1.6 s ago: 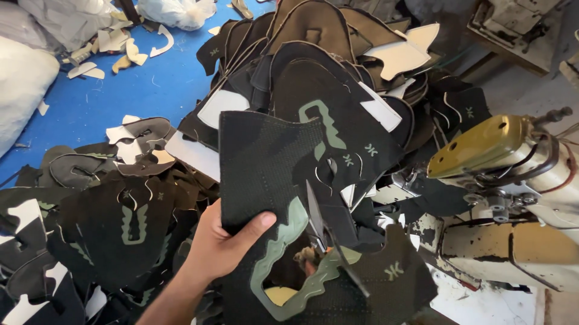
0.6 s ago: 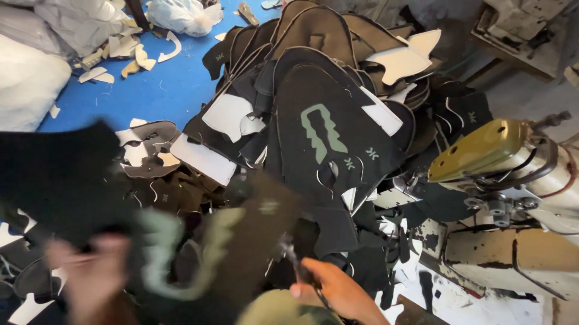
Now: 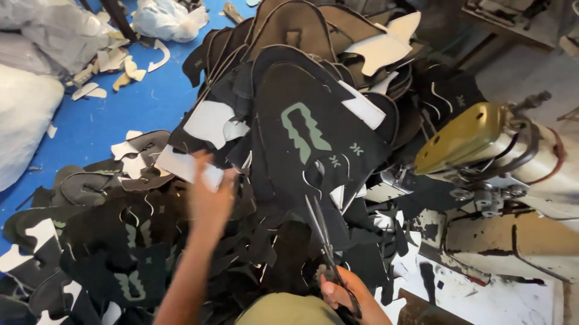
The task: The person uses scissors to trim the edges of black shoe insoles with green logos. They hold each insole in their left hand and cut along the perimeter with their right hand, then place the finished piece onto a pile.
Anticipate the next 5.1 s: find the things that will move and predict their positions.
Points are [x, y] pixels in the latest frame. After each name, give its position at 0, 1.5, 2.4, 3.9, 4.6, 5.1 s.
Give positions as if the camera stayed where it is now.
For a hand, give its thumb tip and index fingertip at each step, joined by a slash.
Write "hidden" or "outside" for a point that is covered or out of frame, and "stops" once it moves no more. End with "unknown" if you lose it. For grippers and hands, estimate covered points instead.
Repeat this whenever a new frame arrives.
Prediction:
metal scissors: [327, 253] [310, 214] hidden [293, 244] [292, 248] [304, 242]
black shoe piece with green logo: [306, 132] [224, 162] [243, 169] [261, 185] [263, 194] [260, 185]
left hand: [231, 172]/[205, 155] [257, 217]/[256, 206] [254, 208]/[254, 197] [244, 212]/[249, 198] [247, 212]/[252, 190] [250, 214]/[250, 205]
right hand: [328, 283]/[327, 289] [296, 291]/[295, 276] [296, 299]/[297, 290] [287, 286]/[280, 266] [286, 286]/[283, 270] [288, 279]/[292, 280]

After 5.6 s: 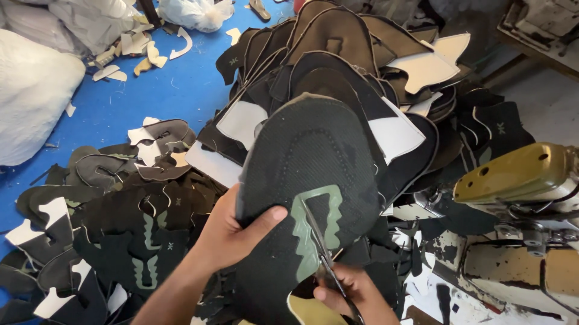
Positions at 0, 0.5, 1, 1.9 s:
metal scissors: [325, 256] [328, 249] [333, 242] [332, 237]
left hand: [276, 212]/[277, 189] [290, 225]/[292, 203] [288, 214]/[286, 191] [298, 221]/[301, 192]
right hand: [316, 290]/[324, 294] [316, 287]/[303, 265] [326, 284]/[316, 274] [327, 284]/[316, 245]

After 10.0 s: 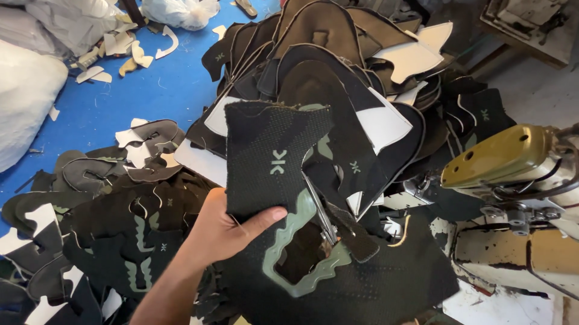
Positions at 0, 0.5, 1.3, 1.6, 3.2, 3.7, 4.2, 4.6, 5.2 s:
metal scissors: hidden [317, 221] [318, 254] [329, 252] hidden hidden hidden [320, 244] [316, 251]
black shoe piece with green logo: [306, 237] [300, 238] [126, 255] stops
black shoe piece with green logo: [331, 131] [331, 131] [331, 131] [336, 133] [279, 163] [278, 161] [296, 181] [301, 177] [287, 178]
left hand: [279, 216]/[277, 207] [274, 222]/[271, 213] [193, 172]/[176, 159] [307, 150]/[268, 113] [286, 219]/[284, 207] [281, 216]/[281, 198] [290, 227]/[290, 224] [259, 206]/[262, 188] [269, 201]/[269, 188]

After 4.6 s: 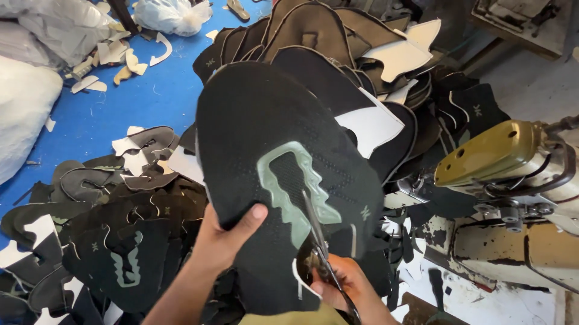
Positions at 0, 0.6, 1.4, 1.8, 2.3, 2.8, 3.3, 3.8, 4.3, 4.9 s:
metal scissors: [319, 246] [315, 253] [321, 255] [331, 248] [323, 252] [320, 254] [328, 252] [326, 243] [326, 231] [330, 227]
black shoe piece with green logo: [282, 185] [288, 183] [308, 209] [301, 205] [296, 205] [298, 215] [302, 217] [300, 212] [298, 220] [319, 218]
left hand: [256, 210]/[259, 192] [265, 205]/[266, 192] [285, 235]/[289, 214] [292, 239]/[293, 229] [275, 213]/[273, 178] [283, 221]/[284, 185] [289, 230]/[292, 204] [281, 219]/[284, 201] [292, 226]/[289, 199] [288, 233]/[290, 206]
right hand: [313, 285]/[318, 281] [310, 290]/[317, 292] [315, 298]/[308, 271] [310, 285]/[303, 251] [313, 284]/[329, 293] [313, 292]/[306, 279] [318, 293]/[304, 244] [320, 283]/[313, 276] [321, 285]/[307, 247] [340, 263]/[327, 233]

